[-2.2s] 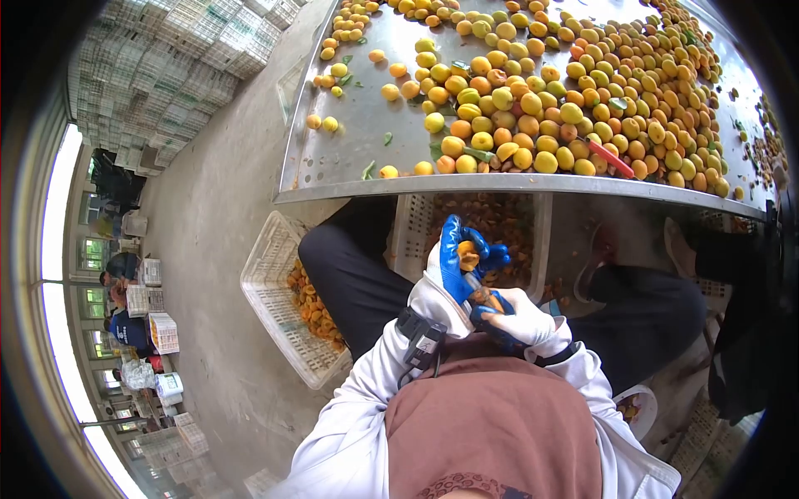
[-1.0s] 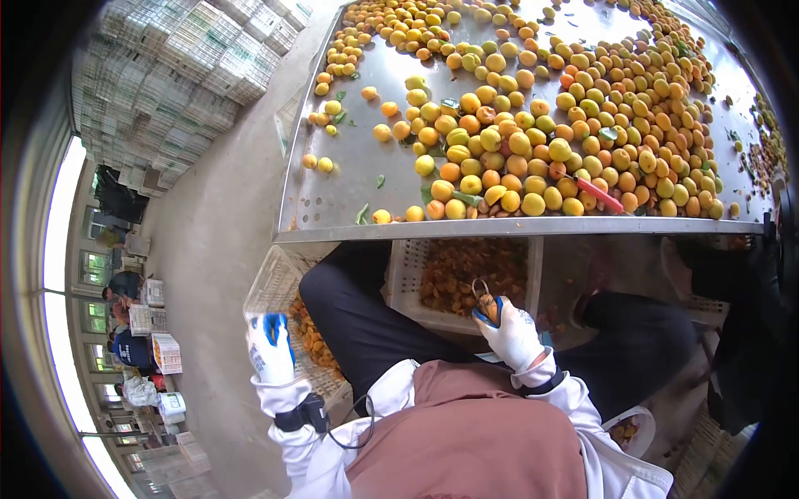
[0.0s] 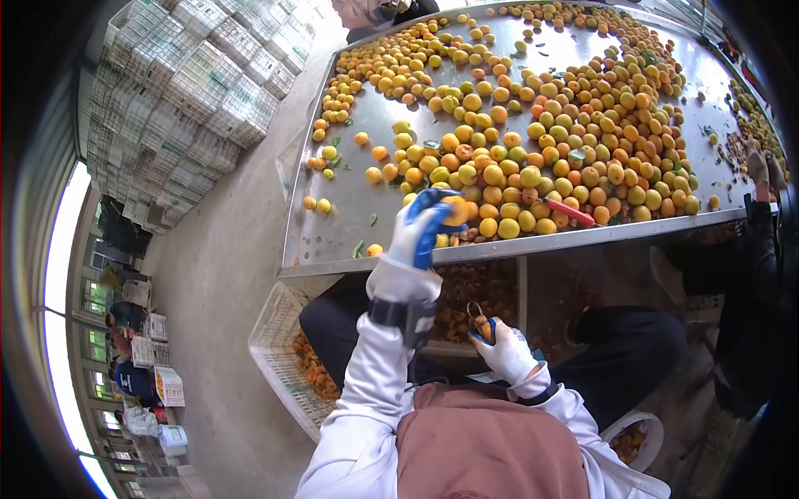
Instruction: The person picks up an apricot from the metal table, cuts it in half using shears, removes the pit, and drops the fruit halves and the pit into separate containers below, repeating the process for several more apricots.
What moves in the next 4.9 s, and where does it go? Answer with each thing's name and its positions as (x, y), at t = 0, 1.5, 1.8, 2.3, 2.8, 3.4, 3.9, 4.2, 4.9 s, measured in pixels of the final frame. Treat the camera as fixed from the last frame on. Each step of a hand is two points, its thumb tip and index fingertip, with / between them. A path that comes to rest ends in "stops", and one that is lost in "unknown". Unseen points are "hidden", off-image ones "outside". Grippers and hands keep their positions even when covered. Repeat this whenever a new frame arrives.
wooden-handled pitting tool: (481, 326) (462, 343) (462, 341) (462, 340) (465, 344) (465, 343) (497, 313) (583, 221) hidden
apricot half: (456, 211) (446, 326) (447, 324) (451, 324) (450, 320) (452, 322) hidden hidden hidden
left hand: (443, 203)/(455, 196) (429, 301)/(447, 316) (431, 302)/(450, 316) (434, 299)/(453, 311) (439, 300)/(456, 313) (446, 300)/(457, 313) (434, 293)/(441, 288) (337, 289)/(345, 283) (305, 284)/(298, 272)
right hand: (473, 336)/(483, 330) (452, 353)/(453, 351) (451, 354)/(449, 363) (453, 348)/(449, 355) (453, 352)/(450, 350) (463, 346)/(455, 345) (482, 322)/(481, 327) (563, 238)/(574, 222) (564, 221)/(571, 196)

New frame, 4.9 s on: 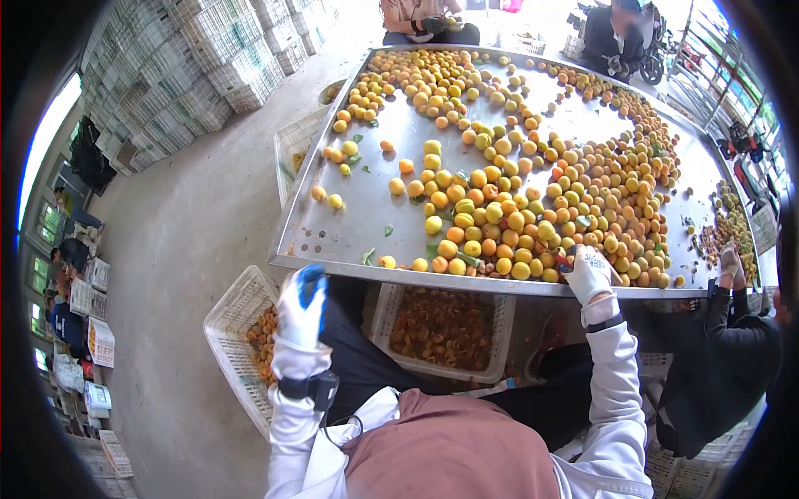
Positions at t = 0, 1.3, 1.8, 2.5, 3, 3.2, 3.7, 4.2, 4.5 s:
red-handled curved knife: (566, 263) (506, 299) (471, 328) (463, 334) (472, 342) (475, 343) (477, 339) (472, 341) (469, 345)
yellow apricot: (447, 249) (445, 257) (439, 296) (448, 312) (461, 315) (464, 317) (471, 323) (462, 324) (465, 332)
left hand: (322, 283)/(316, 268) (443, 266)/(448, 241) (439, 305)/(440, 271) (444, 316)/(452, 295) (448, 309)/(464, 299) (452, 313)/(466, 302) (461, 323)/(477, 318) (469, 324)/(468, 326) (467, 325)/(470, 328)
right hand: (566, 274)/(576, 255) (509, 319)/(505, 308) (478, 341)/(464, 337) (461, 344)/(452, 346) (474, 349)/(465, 350) (473, 353)/(468, 350) (478, 350)/(470, 352) (471, 351)/(459, 355) (475, 348)/(466, 370)

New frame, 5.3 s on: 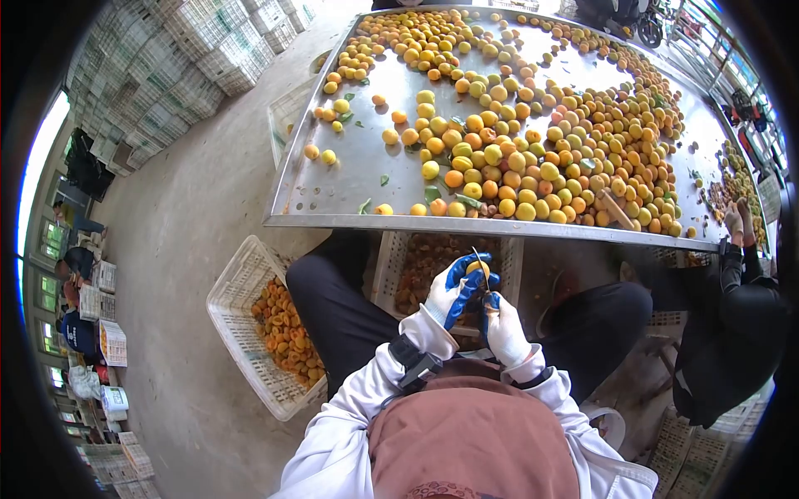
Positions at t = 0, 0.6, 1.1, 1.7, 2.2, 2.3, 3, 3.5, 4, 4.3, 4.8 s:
red-handled curved knife: (486, 287) (479, 290) (534, 270) (514, 278) (530, 276) (529, 276) (439, 268) (490, 263) (516, 260) (515, 264) (494, 282)
yellow apricot: (477, 269) (465, 274) (470, 275) (489, 299) (500, 286) (499, 285) (421, 271) hidden hidden hidden hidden
orange apricot: (453, 178) (453, 178) (453, 178) (453, 178) (453, 178) (453, 178) (453, 178) (453, 178) (458, 177) (465, 201) (466, 233)
left hand: (478, 270)/(486, 260) (477, 267)/(481, 278) (482, 279)/(472, 263) (475, 272)/(493, 280) (442, 246)/(456, 248) (417, 213)/(412, 205) (421, 281)/(429, 264) (302, 308)/(289, 285) (463, 181)/(453, 171) (469, 218)/(467, 184) (468, 256)/(466, 219)
right hand: (486, 299)/(473, 304) (482, 297)/(473, 296) (534, 274)/(512, 272) (503, 289)/(487, 290) (511, 283)/(504, 270) (510, 280)/(504, 269) (432, 281)/(431, 253) (483, 279)/(482, 265) (506, 272)/(510, 257) (505, 275)/(502, 264) (484, 295)/(486, 289)

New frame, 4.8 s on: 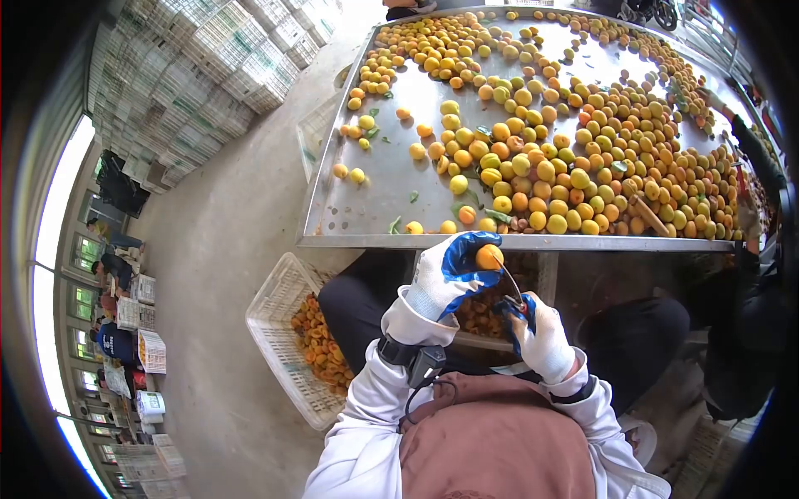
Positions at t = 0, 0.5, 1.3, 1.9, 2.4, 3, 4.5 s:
red-handled curved knife: (521, 303) (524, 295) (530, 295) (537, 276) (555, 265) (431, 273) (518, 285)
orange apricot: (489, 257) (513, 275) (522, 278) (511, 304) (433, 212) (394, 202) (394, 202)
orange apricot: (467, 215) (467, 215) (467, 215) (467, 215) (467, 215) (466, 215) (500, 267)
left hand: (493, 279)/(491, 239) (515, 283)/(519, 271) (521, 279)/(526, 270) (515, 304)/(522, 291) (444, 216)/(441, 209) (465, 220)/(456, 206) (504, 273)/(510, 255)
right hand: (511, 316)/(513, 311) (512, 315)/(516, 306) (518, 305)/(510, 302) (522, 292)/(509, 291) (539, 269)/(528, 269) (411, 280)/(412, 263) (505, 300)/(496, 291)

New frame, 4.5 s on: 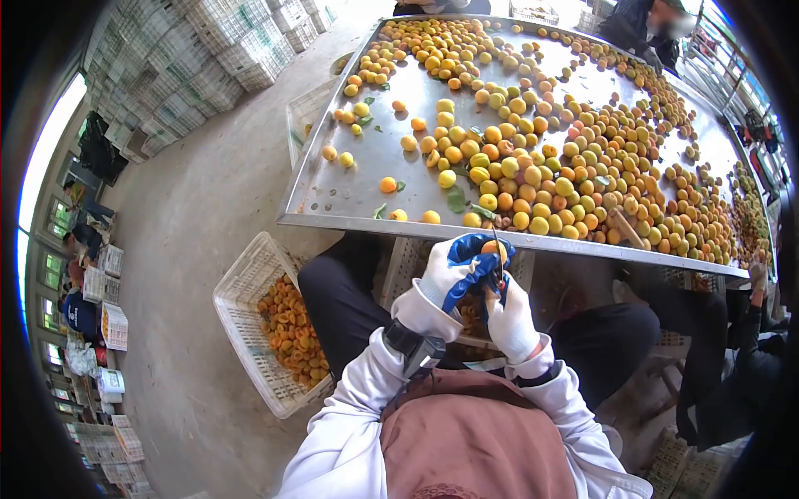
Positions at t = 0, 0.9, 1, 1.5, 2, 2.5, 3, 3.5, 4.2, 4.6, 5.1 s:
red-handled curved knife: (502, 277) (504, 283) (503, 284) (507, 291) (515, 294) (517, 296) (514, 303) (515, 301) (538, 266) (533, 273) (537, 262)
orange apricot: (493, 252) (499, 257) (495, 259) (496, 255) (505, 263) (506, 263) (502, 267) (504, 271) (515, 266) (504, 272) hidden
left hand: (494, 259)/(499, 245) (491, 258)/(503, 240) (491, 258)/(499, 231) (498, 270)/(485, 191) (502, 262)/(515, 241) (511, 283)/(509, 218) (507, 281)/(509, 259) (511, 272)/(525, 271) (509, 267)/(518, 255) (510, 274)/(511, 244) (500, 268)/(498, 231)
right hand: (488, 290)/(480, 281) (491, 292)/(484, 288) (488, 295)/(484, 293) (489, 301)/(481, 308) (498, 304)/(490, 300) (496, 304)/(491, 302) (498, 309)/(492, 305) (496, 311)/(486, 319) (518, 281)/(509, 274) (516, 290)/(506, 283) (514, 262)/(510, 258)

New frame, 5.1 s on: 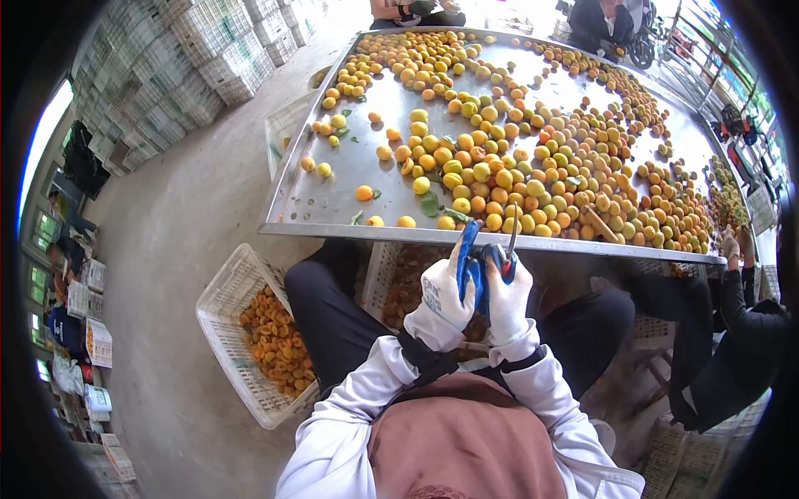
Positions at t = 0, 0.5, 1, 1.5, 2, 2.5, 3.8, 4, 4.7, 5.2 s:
red-handled curved knife: (509, 257) (513, 258) (507, 251) (539, 225) (512, 258) (498, 273) (482, 278) (482, 283) (483, 278) (478, 269)
orange apricot: hidden hidden hidden (507, 241) (474, 235) (475, 240) (465, 257) (469, 255) (475, 259) (474, 263)
left hand: (473, 263)/(469, 228) (479, 252)/(477, 222) (500, 258)/(505, 246) (502, 227)/(516, 228) (475, 239)/(481, 220) (476, 251)/(483, 224) (477, 262)/(480, 252) (476, 260)/(480, 242) (482, 263)/(482, 254) (479, 258)/(486, 262)
right hand: (487, 258)/(483, 254) (485, 259)/(492, 257) (492, 249)/(499, 246) (521, 216)/(520, 221) (506, 266)/(503, 262) (489, 284)/(489, 283) (482, 284)/(469, 304) (471, 288)/(468, 294) (473, 283)/(466, 282) (477, 281)/(475, 306)

